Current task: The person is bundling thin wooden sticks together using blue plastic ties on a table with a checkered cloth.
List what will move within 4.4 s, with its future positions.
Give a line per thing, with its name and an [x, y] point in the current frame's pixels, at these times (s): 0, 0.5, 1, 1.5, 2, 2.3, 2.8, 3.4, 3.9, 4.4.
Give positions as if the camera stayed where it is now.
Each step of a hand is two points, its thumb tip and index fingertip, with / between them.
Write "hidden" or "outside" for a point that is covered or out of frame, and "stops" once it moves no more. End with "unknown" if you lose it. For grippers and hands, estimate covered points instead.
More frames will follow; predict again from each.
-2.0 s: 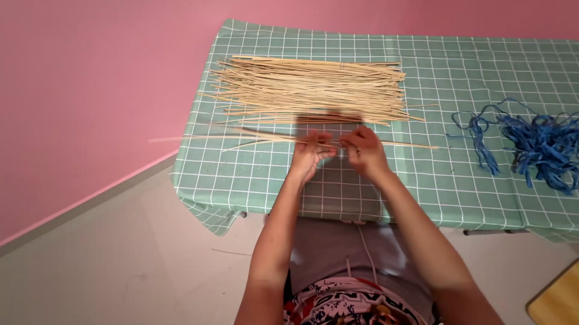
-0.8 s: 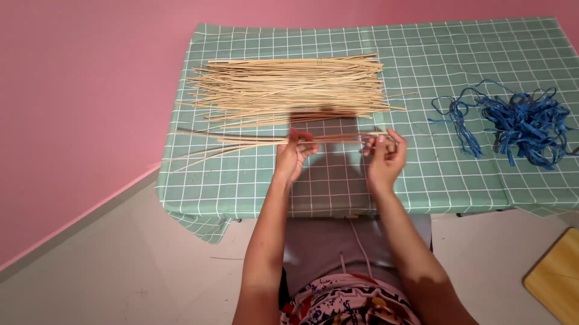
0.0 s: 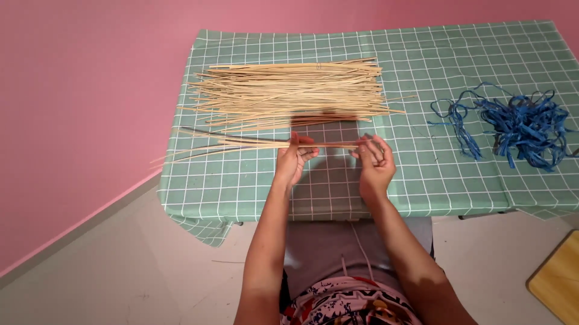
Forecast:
left hand: [294, 134]/[309, 139] [297, 134]/[308, 140] [296, 133]/[307, 140] [294, 133]/[306, 142] [304, 134]/[314, 141] [308, 121]/[320, 129] [288, 125]/[315, 140] [289, 126]/[319, 122] [295, 125]/[319, 124] [295, 124]/[317, 132]
right hand: [363, 148]/[377, 136] [366, 146]/[363, 140] [367, 145]/[363, 144] [342, 152]/[344, 139] [344, 145]/[343, 141] [354, 136]/[354, 134] [362, 119]/[360, 114] [377, 106]/[375, 108] [363, 133]/[356, 128] [383, 129]/[397, 123]

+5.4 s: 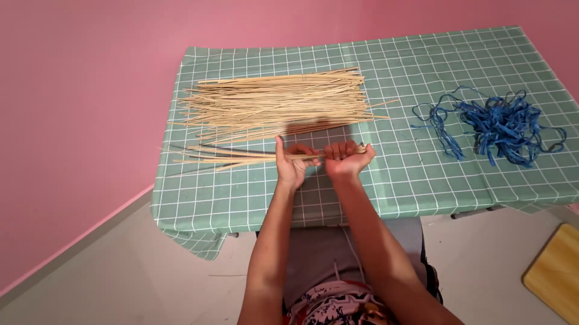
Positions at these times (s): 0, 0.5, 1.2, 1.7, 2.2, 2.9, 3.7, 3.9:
left hand: [276, 139]/[309, 153] [274, 141]/[314, 142] [272, 142]/[312, 137] [272, 142]/[310, 135] [276, 142]/[308, 133] [295, 136]/[301, 127] [290, 137]/[307, 137] [288, 137]/[307, 138]
right hand: [369, 144]/[351, 153] [391, 116]/[379, 120] [355, 106]/[351, 104] [376, 108]/[374, 106] [359, 147]/[352, 146] [355, 143]/[349, 144] [332, 144]/[329, 140] [338, 136]/[350, 119]

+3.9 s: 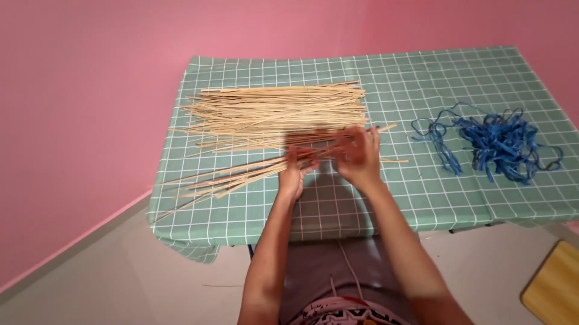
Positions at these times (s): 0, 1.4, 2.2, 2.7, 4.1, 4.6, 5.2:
bundle of thin wooden sticks: [276, 163] [279, 166] [276, 168] [278, 169] [266, 169] [268, 168] [267, 164]
left hand: [288, 147]/[307, 149] [296, 151]/[310, 152] [298, 152]/[310, 155] [302, 154]/[313, 156] [272, 150]/[307, 163] [269, 152]/[304, 159] [276, 150]/[311, 148]
right hand: [338, 148]/[350, 131] [341, 162]/[367, 148] [365, 154]/[372, 148] [389, 148]/[358, 142] [357, 153]/[346, 154] [365, 137]/[372, 121] [369, 159]/[370, 160]

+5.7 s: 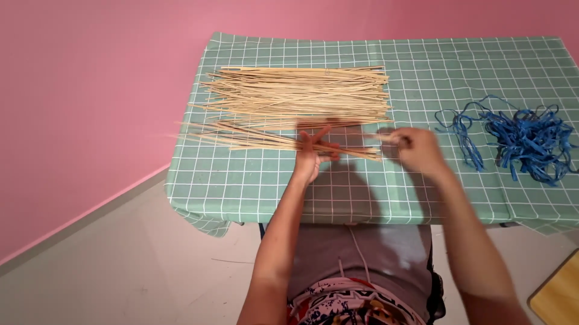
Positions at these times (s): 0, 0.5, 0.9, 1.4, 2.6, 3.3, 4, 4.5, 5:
left hand: [300, 131]/[331, 127] [304, 129]/[329, 135] [308, 130]/[333, 136] [313, 130]/[337, 137] [307, 130]/[329, 131] [307, 130]/[327, 126] [303, 128]/[322, 132] [315, 132]/[333, 138] [318, 134]/[335, 143]
right hand: [387, 145]/[384, 143] [382, 136]/[408, 120] [415, 130]/[384, 134] [397, 135]/[382, 130] [366, 123]/[363, 116] [407, 124]/[407, 120] [385, 136]/[412, 129] [411, 135]/[377, 120] [400, 138]/[378, 142]

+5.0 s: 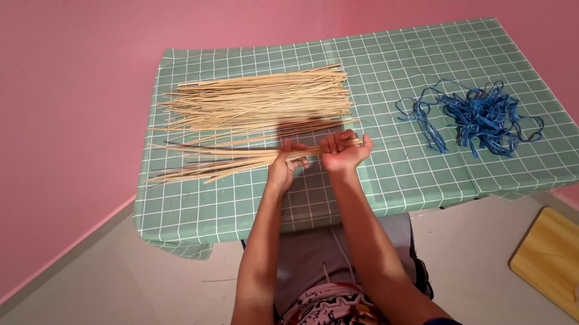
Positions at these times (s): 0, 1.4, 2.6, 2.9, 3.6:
left hand: [286, 140]/[305, 147] [268, 139]/[299, 141] [274, 139]/[290, 132] [281, 139]/[299, 139] [289, 144]/[302, 143]
right hand: [366, 133]/[346, 140] [348, 121]/[348, 121] [352, 141]/[368, 127] [362, 127]/[341, 121] [365, 132]/[343, 131]

